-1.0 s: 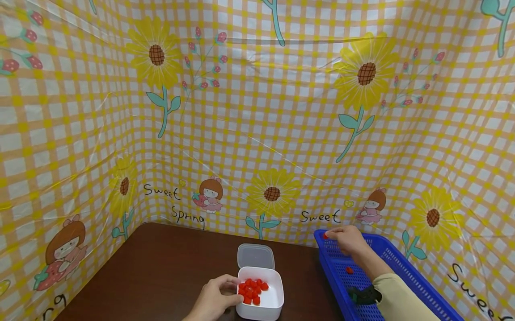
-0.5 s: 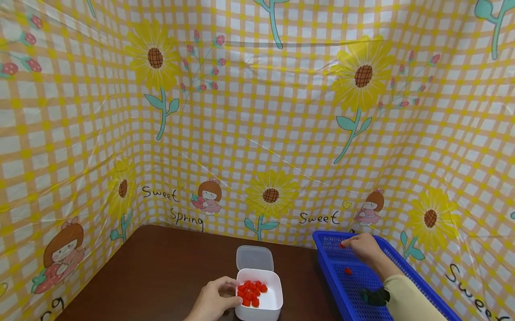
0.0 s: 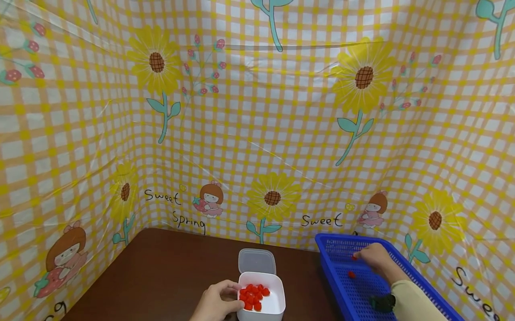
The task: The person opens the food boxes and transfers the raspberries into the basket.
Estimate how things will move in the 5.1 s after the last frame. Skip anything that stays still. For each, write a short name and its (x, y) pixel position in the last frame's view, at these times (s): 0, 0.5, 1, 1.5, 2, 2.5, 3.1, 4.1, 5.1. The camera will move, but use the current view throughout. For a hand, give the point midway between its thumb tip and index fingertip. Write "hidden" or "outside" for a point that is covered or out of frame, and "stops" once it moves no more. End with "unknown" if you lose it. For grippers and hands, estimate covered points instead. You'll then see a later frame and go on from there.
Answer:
red raspberry: (354, 258) (360, 263) (361, 277) stops
right hand: (372, 255) (378, 259) (380, 259) (359, 252) (330, 241) (305, 247) (284, 257) (265, 275) (256, 289)

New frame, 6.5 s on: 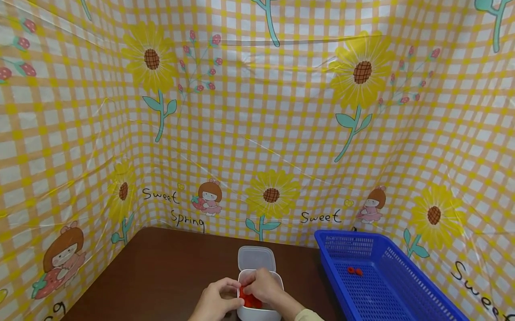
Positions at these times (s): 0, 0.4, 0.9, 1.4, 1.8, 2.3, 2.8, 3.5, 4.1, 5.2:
red raspberry: hidden hidden hidden hidden (243, 289) (246, 284) (257, 265) (290, 245) (325, 242) hidden
right hand: (256, 288) (257, 287) (257, 289) (258, 289) (258, 288) (261, 280) (271, 263) (304, 244) (337, 240) unknown

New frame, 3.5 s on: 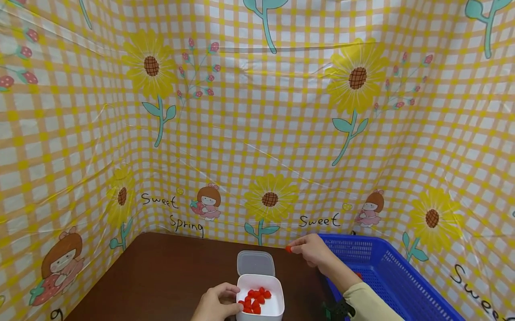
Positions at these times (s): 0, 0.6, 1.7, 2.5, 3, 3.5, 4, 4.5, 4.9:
red raspberry: (289, 249) (323, 245) hidden (341, 275) stops
right hand: (303, 248) (336, 244) unknown

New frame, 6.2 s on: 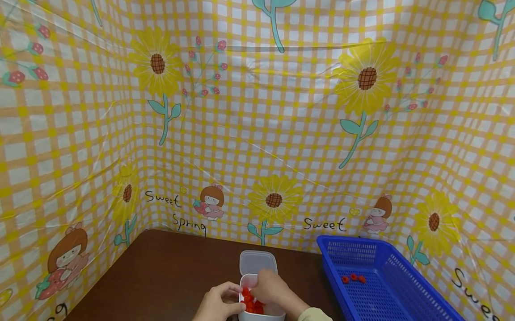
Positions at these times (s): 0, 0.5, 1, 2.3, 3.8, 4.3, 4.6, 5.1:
red raspberry: hidden hidden hidden (247, 295) (249, 291) (256, 278) (265, 265) (286, 249)
right hand: (269, 290) (266, 288) (268, 293) (263, 296) (264, 290) (270, 276) (278, 263) (299, 248)

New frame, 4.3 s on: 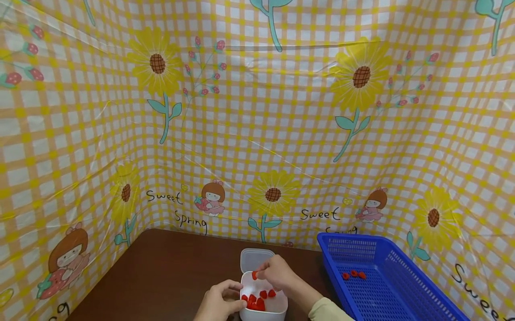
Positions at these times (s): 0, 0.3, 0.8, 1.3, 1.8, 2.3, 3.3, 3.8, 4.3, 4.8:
red raspberry: (254, 276) (264, 262) (285, 247) (310, 242) (337, 245) (353, 258) (355, 283) hidden hidden hidden
right hand: (269, 274) (278, 261) (299, 246) (324, 240) (349, 244) (367, 259) unknown

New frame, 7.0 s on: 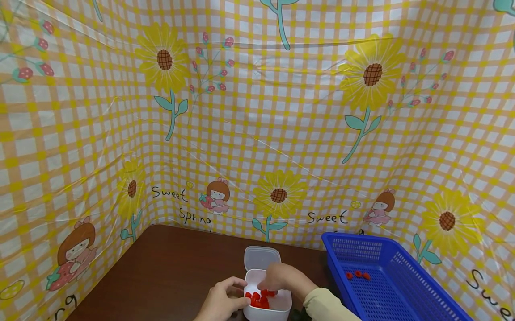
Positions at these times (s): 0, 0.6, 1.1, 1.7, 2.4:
right hand: (280, 285) (275, 282) (277, 285) (272, 287) (267, 288)

